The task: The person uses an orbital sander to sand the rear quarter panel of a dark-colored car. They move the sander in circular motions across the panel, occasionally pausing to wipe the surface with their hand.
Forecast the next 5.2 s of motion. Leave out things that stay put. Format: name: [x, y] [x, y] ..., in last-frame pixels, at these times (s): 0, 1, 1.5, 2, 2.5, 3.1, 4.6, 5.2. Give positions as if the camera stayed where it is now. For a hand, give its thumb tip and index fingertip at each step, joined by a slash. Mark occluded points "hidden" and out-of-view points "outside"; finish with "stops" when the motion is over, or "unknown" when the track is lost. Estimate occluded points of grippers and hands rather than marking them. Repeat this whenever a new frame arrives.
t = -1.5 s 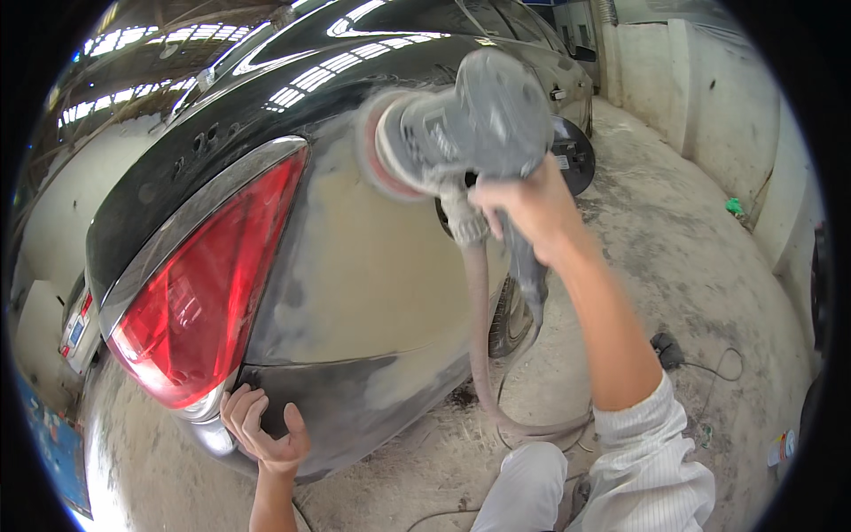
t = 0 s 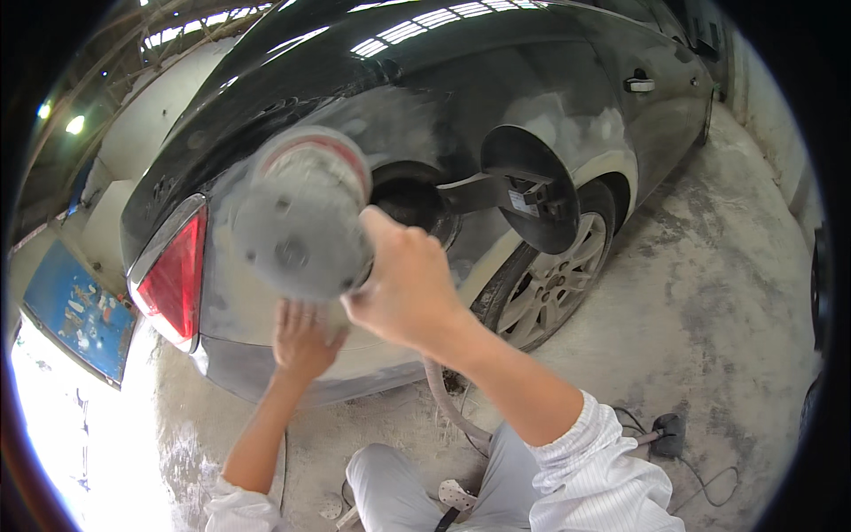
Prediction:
grey orbital sander with hose: [308, 219] [318, 146] [353, 319] [312, 340] [316, 359] [312, 370] [256, 333] [248, 343]
left hand: [343, 329]/[313, 287] [348, 319]/[318, 274] [251, 342]/[205, 320] [226, 332]/[192, 319] [357, 410]/[286, 356] [352, 417]/[283, 368] [291, 379]/[239, 321] [269, 398]/[237, 337]
right hand: [349, 277]/[366, 247] [323, 199]/[331, 195] [370, 371]/[366, 331] [338, 388]/[329, 346] [339, 386]/[345, 353] [333, 400]/[338, 361] [293, 371]/[297, 346] [296, 377]/[303, 354]

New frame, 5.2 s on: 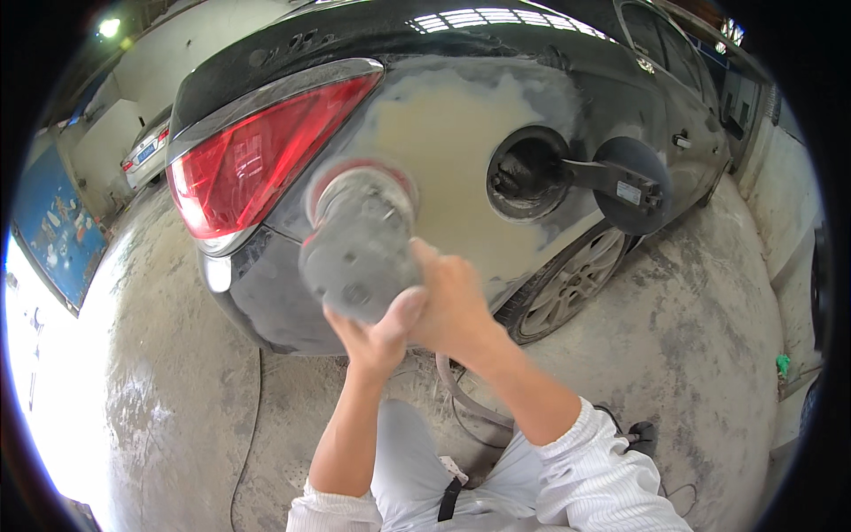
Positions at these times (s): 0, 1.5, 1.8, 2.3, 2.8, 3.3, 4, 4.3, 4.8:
grey orbital sander with hose: [359, 239] [538, 53] [482, 17] [469, 17] [501, 21] [499, 30] [590, 52] [575, 52] [586, 57]
left hand: [417, 296]/[346, 229] [343, 112]/[292, 73] [347, 113]/[296, 73] unknown
right hand: [393, 295]/[410, 270] [539, 101]/[551, 88] [494, 57]/[518, 54] [491, 54]/[527, 60] [519, 50]/[548, 60] [519, 57]/[542, 65] [595, 66]/[612, 79] [585, 72]/[599, 86] [564, 80]/[574, 88]

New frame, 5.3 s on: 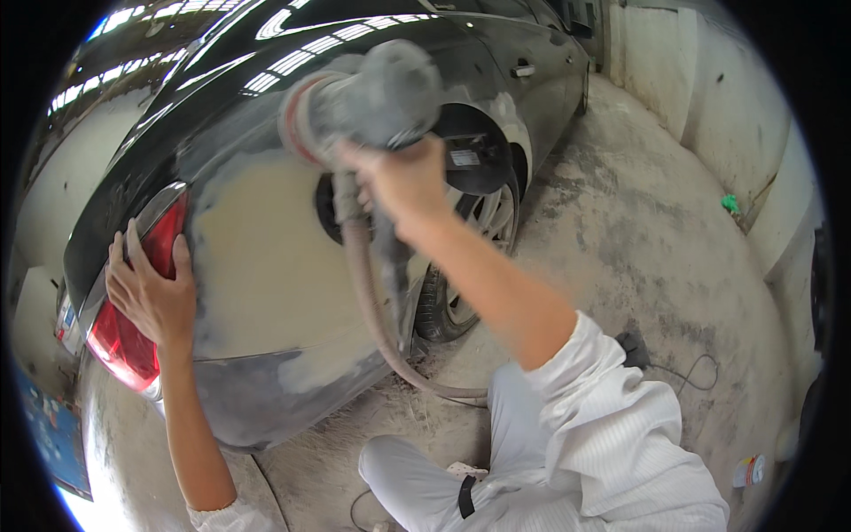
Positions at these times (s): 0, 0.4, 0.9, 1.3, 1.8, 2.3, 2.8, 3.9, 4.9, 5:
grey orbital sander with hose: [366, 106] [405, 81] [286, 179] [339, 119] [332, 151] [273, 197] [280, 183] [264, 216] [309, 251] [306, 269]
left hand: [173, 237]/[131, 218] [182, 239]/[129, 219] [202, 238]/[147, 212] [318, 260]/[278, 218] [245, 313]/[193, 284] [245, 311]/[196, 284] [244, 312]/[195, 285] [238, 315]/[188, 291] [283, 334]/[243, 301] [269, 333]/[226, 304]
right hand: [338, 145]/[346, 154] [379, 102]/[387, 116] [293, 238]/[317, 198] [328, 173]/[339, 158] [328, 211]/[332, 185] [293, 248]/[300, 205] [306, 234]/[310, 203] [308, 263]/[321, 225] [333, 280]/[334, 247] [335, 297]/[335, 266]

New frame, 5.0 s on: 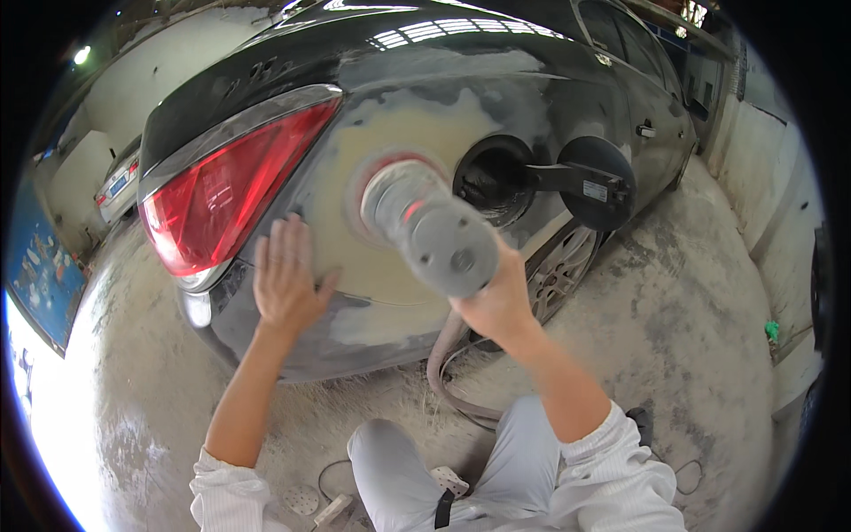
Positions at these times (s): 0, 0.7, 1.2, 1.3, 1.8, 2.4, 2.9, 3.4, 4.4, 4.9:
grey orbital sander with hose: [428, 226] [373, 221] [374, 215] [356, 252] [451, 192] [512, 139] [455, 258] [457, 275] [486, 278] [426, 303]
left hand: [344, 273]/[314, 227] [306, 257]/[273, 228] [289, 256]/[267, 234] [281, 258]/[264, 238] [293, 259]/[266, 240] [316, 265]/[268, 237] [309, 263]/[265, 236] [305, 263]/[263, 236] [301, 262]/[258, 235] [308, 262]/[257, 234]
right hand: [445, 264]/[458, 235] [413, 270]/[429, 238] [411, 268]/[424, 231] [415, 294]/[422, 259] [443, 256]/[457, 226] [486, 196]/[497, 172] [460, 306]/[480, 279] [460, 321]/[481, 294] [477, 327]/[503, 301] [435, 349]/[464, 316]

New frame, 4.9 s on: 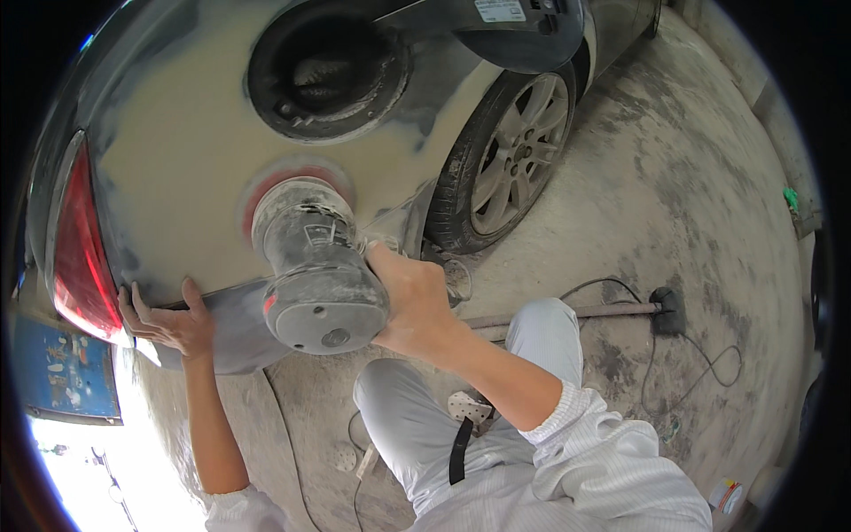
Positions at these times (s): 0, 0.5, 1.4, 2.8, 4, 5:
grey orbital sander with hose: [314, 263] [455, 169] [375, 234] [202, 313] [195, 293] [217, 242]
left hand: [188, 273]/[130, 282] [186, 274]/[130, 284] [204, 266]/[138, 274] [141, 316]/[110, 322] [149, 313]/[118, 317] [193, 300]/[144, 288]
right hand: [350, 313]/[368, 260] [438, 238]/[466, 192] [390, 298]/[402, 243] [255, 352]/[225, 309] [235, 341]/[214, 297] [282, 286]/[262, 240]

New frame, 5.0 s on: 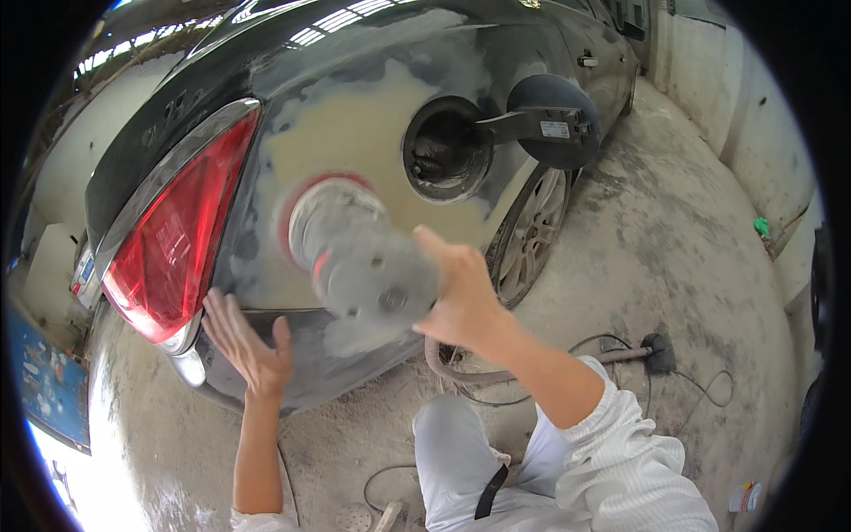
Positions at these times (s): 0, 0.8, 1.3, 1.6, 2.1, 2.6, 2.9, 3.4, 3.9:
grey orbital sander with hose: [356, 253] [417, 71] [431, 284] [505, 239] [405, 316] [529, 221] [521, 235] [518, 234] [524, 228]
left hand: [280, 313]/[229, 288] [415, 307]/[398, 254] [298, 273]/[257, 223] [360, 182]/[320, 125] [337, 206]/[313, 152] [606, 130]/[589, 99] [475, 146]/[488, 136] [410, 185]/[401, 149] [413, 181]/[410, 152]
right hand: [406, 298]/[407, 255] [418, 135]/[427, 122] [445, 328]/[466, 290] [500, 279]/[511, 257] [416, 357]/[439, 329] [533, 254]/[538, 240] [525, 269]/[530, 243] [521, 274]/[531, 249] [530, 265]/[536, 247]

